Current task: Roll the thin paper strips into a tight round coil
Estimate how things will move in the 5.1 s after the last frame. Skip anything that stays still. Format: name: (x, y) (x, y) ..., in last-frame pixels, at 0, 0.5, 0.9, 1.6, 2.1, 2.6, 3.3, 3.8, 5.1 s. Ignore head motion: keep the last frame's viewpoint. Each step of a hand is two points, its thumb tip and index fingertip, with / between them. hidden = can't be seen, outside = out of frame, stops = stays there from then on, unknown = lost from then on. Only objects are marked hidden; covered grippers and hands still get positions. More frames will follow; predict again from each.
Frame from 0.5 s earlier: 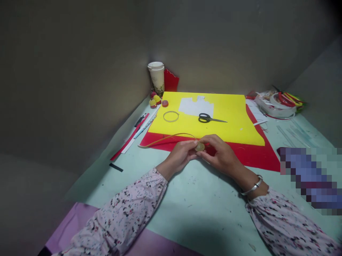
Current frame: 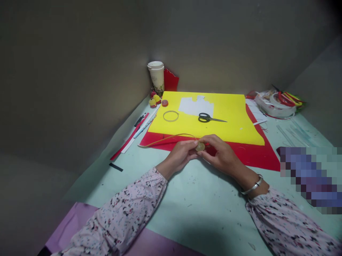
left hand: (200, 143)/(203, 145) (199, 142)/(202, 144) (200, 142)/(203, 145) (206, 145)/(207, 151) (204, 145)/(207, 152) (197, 142)/(203, 144) stops
right hand: (200, 151)/(198, 144) (198, 151)/(199, 144) (200, 151)/(197, 143) (202, 148)/(198, 138) (222, 128)/(220, 122) (198, 152)/(199, 143) stops

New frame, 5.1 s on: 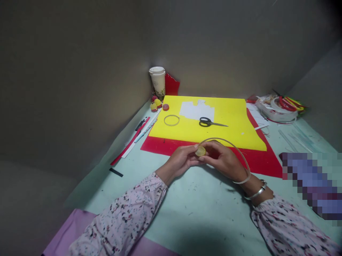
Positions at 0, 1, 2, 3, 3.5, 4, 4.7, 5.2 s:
right hand: (200, 158)/(199, 148) (200, 158)/(199, 148) (198, 157)/(198, 146) (204, 146)/(202, 146) (204, 147)/(201, 146) (215, 136)/(205, 143) (197, 155)/(198, 145) (200, 156)/(198, 146)

